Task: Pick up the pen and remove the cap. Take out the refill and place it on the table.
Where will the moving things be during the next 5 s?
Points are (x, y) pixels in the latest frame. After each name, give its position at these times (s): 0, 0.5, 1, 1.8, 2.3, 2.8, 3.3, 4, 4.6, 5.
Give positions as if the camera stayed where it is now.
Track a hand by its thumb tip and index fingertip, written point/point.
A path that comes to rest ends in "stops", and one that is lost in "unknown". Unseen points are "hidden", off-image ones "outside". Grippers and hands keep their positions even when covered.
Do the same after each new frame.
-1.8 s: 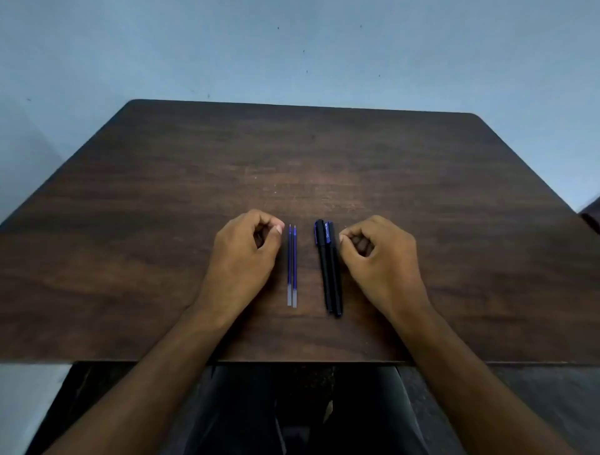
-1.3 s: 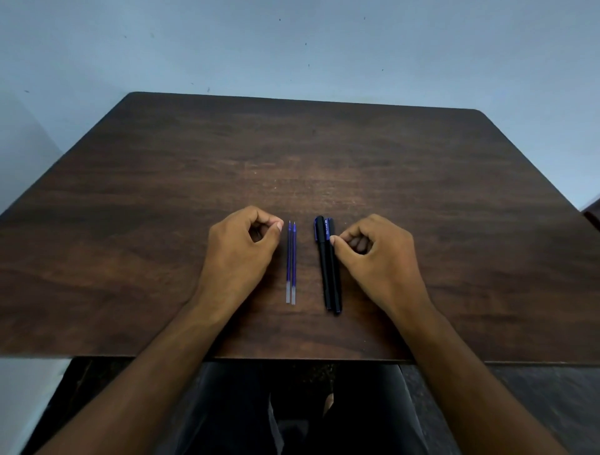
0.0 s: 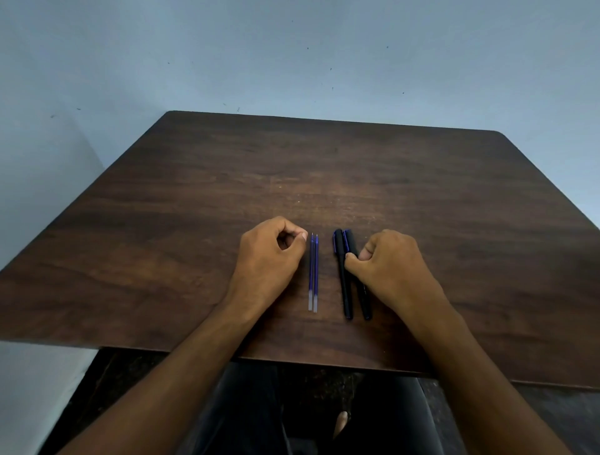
black pen barrel: (363, 291) (370, 290) (373, 288) (369, 254) (379, 251) (369, 248) (357, 241) (395, 250) (379, 256) (371, 258)
black pen cap with blue clip: (350, 241) (353, 238) (354, 231) (323, 230) (324, 230) (317, 230) (307, 229) (246, 202) (282, 250) (279, 248)
black pen grip section with blue tip: hidden hidden hidden hidden hidden hidden hidden (346, 228) (336, 235) (329, 237)
left hand: (303, 232)/(307, 234) (304, 233)/(308, 234) (310, 232)/(314, 230) (321, 223)/(322, 219) (331, 224)/(330, 225) (321, 223)/(319, 226) (310, 221)/(308, 223) (245, 193)/(246, 197) (290, 239)/(285, 230) (286, 233)/(281, 215)
right hand: (348, 253)/(361, 269) (351, 252)/(368, 268) (352, 249)/(365, 259) (342, 249)/(349, 235) (352, 245)/(346, 244) (350, 241)/(352, 254) (340, 240)/(338, 243) (371, 234)/(374, 252) (355, 244)/(355, 259) (346, 245)/(342, 254)

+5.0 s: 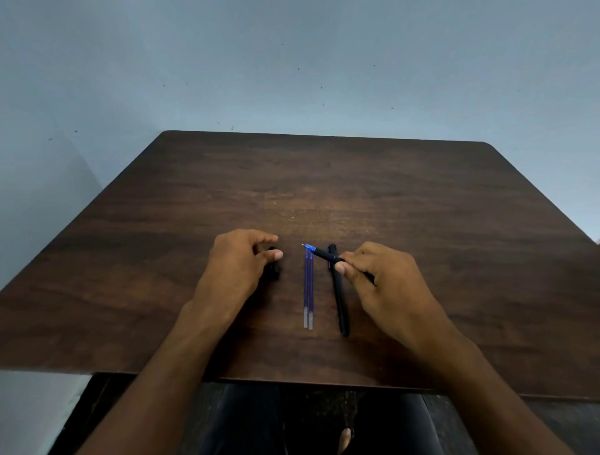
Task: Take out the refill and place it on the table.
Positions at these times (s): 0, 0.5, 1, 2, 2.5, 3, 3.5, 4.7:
black pen barrel: (364, 273) (357, 271) (354, 268) (354, 265) (353, 265) (351, 265) (355, 265) (342, 270)
black pen grip section with blue tip: (322, 253) (310, 248) (308, 243) (306, 238) (302, 237) (298, 240) (303, 239) (268, 211)
left hand: (280, 250)/(275, 232) (313, 253)/(314, 242) (314, 236)/(311, 247) (311, 241)/(313, 220) (312, 228)/(310, 231) (310, 231)/(295, 244) (312, 238)/(308, 234) (270, 204)/(273, 201)
right hand: (339, 261)/(335, 270) (333, 260)/(330, 273) (329, 256)/(330, 264) (328, 251)/(326, 257) (326, 251)/(321, 251) (321, 254)/(315, 244) (324, 255)/(318, 243) (329, 262)/(325, 240)

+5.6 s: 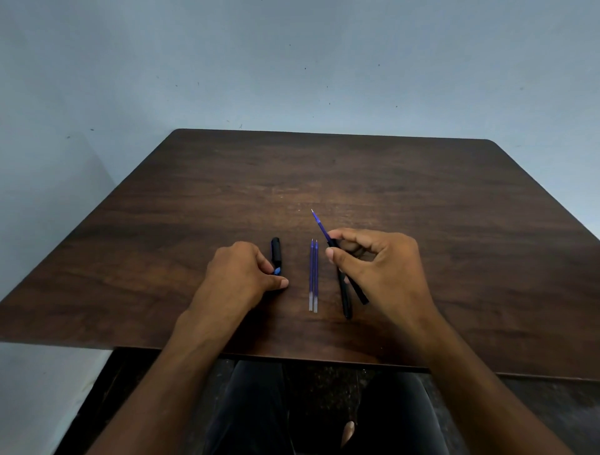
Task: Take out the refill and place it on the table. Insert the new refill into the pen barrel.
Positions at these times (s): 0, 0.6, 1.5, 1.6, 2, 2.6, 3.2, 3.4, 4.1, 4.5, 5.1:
black pen barrel: (349, 274) (349, 275) (319, 258) (317, 256) (315, 256) (318, 257) (309, 253) (302, 251) (278, 250) stops
blue ink refill: (322, 227) (322, 226) (355, 225) (357, 227) (392, 206) (407, 273) (401, 277) (400, 277) (397, 272) stops
blue ink refill: (316, 276) (316, 276) (316, 276) (316, 276) (316, 276) (316, 276) (316, 276) (316, 276) (316, 276) (316, 276) (321, 296)
left hand: (290, 280)/(271, 274) (295, 240)/(280, 245) (331, 262)/(327, 239) (327, 261)/(327, 237) (328, 261)/(326, 239) (329, 261)/(327, 239) (321, 257)/(319, 234) (315, 254)/(313, 231) (290, 250)/(284, 231) stops
right hand: (331, 250)/(330, 230) (330, 251)/(331, 231) (331, 238)/(336, 237) (341, 235)/(338, 241) (402, 191)/(392, 197) (390, 252)/(403, 260) (382, 255)/(403, 261) (381, 256)/(403, 263) (305, 255)/(323, 257) (316, 259)/(330, 251) (310, 259)/(320, 253)

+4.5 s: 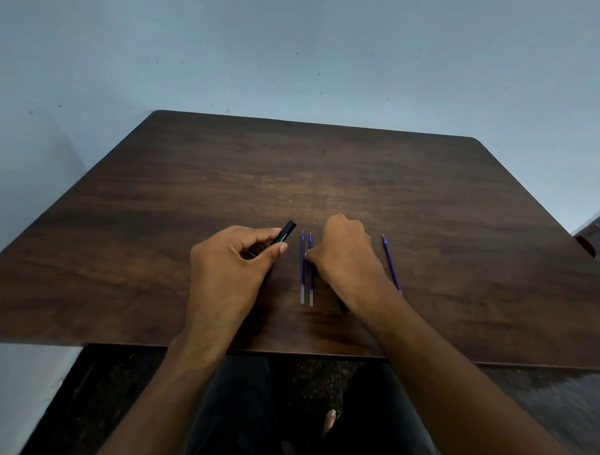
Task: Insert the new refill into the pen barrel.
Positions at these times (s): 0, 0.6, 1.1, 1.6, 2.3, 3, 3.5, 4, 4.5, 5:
black pen barrel: (272, 244) (272, 244) (279, 250) (284, 255) (287, 253) (281, 247) (280, 245) (235, 236) (233, 239) (254, 251)
black pen grip section with blue tip: (265, 275) (265, 275) (265, 275) (265, 275) (265, 275) (265, 275) (265, 275) (265, 275) (271, 272) (341, 230)
blue ink refill: (311, 270) (318, 291) (340, 242) (362, 212) (357, 217) (330, 229) (327, 230) (278, 213) (272, 219) (296, 239)
left hand: (286, 245)/(279, 224) (286, 246)/(281, 225) (291, 252)/(289, 230) (294, 258)/(296, 238) (299, 260)/(306, 239) (292, 253)/(296, 231) (289, 250)/(292, 233) (244, 239)/(245, 218) (236, 241)/(241, 223) (255, 253)/(263, 237)
right hand: (308, 252)/(323, 245) (303, 253)/(314, 247) (330, 217)/(343, 231) (362, 204)/(360, 213) (349, 211)/(347, 219) (318, 221)/(318, 230) (322, 220)/(323, 224) (281, 248)/(280, 244) (255, 277)/(248, 265) (328, 231)/(323, 224)

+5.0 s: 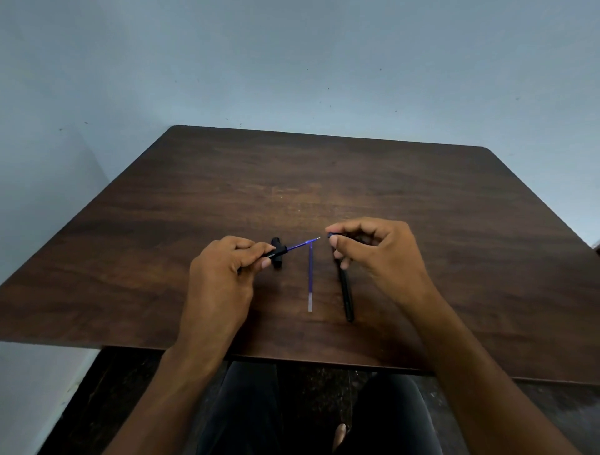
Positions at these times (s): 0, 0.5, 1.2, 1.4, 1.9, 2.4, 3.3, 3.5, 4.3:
black pen barrel: (262, 258) (274, 261) (281, 262) (281, 262) (282, 261) stops
black pen grip section with blue tip: (347, 237) (350, 247) (327, 253) (326, 251) (323, 250) (316, 246) stops
blue ink refill: (301, 245) (312, 252) hidden hidden hidden hidden hidden hidden hidden
left hand: (264, 259)/(271, 244) (275, 264)/(285, 248) (281, 264)/(291, 251) (280, 264)/(292, 249) (282, 264)/(293, 249) (273, 259)/(285, 244) (280, 263)/(291, 247) (277, 263)/(288, 247) (275, 261)/(289, 249)
right hand: (335, 238)/(330, 232) (333, 249)/(327, 244) (314, 263)/(314, 243) (313, 263)/(314, 246) (307, 242)/(315, 261) (322, 244)/(323, 246) (328, 232)/(333, 257) (328, 225)/(332, 264) (325, 238)/(329, 252)

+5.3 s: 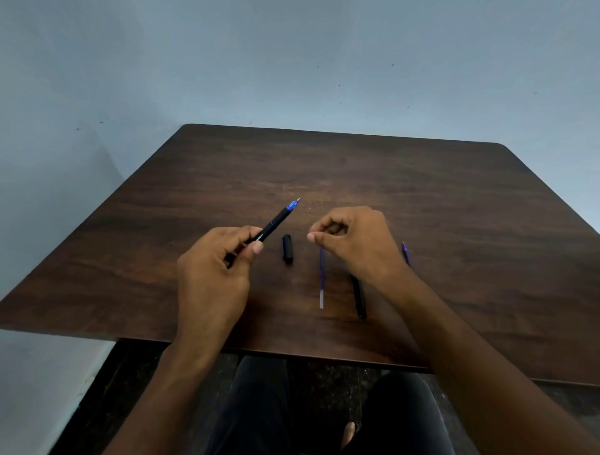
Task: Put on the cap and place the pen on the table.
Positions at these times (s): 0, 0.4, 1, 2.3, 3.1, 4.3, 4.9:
black pen barrel: (248, 245) (251, 252) (258, 251) (288, 249) (294, 250) (294, 252) (287, 272)
black pen cap with blue clip: (288, 250) (284, 249) (304, 222) (349, 215) (347, 219) (341, 220) (306, 221)
left hand: (257, 245)/(260, 227) (262, 248)/(262, 232) (265, 250)/(268, 235) (293, 252)/(299, 235) (299, 251)/(307, 234) (299, 251)/(307, 234) (305, 246)/(298, 246)
right hand: (308, 235)/(311, 234) (276, 244)/(291, 229) (299, 232)/(307, 229) (344, 216)/(331, 217) (336, 221)/(329, 223) (332, 223)/(325, 225) (305, 220)/(303, 229)

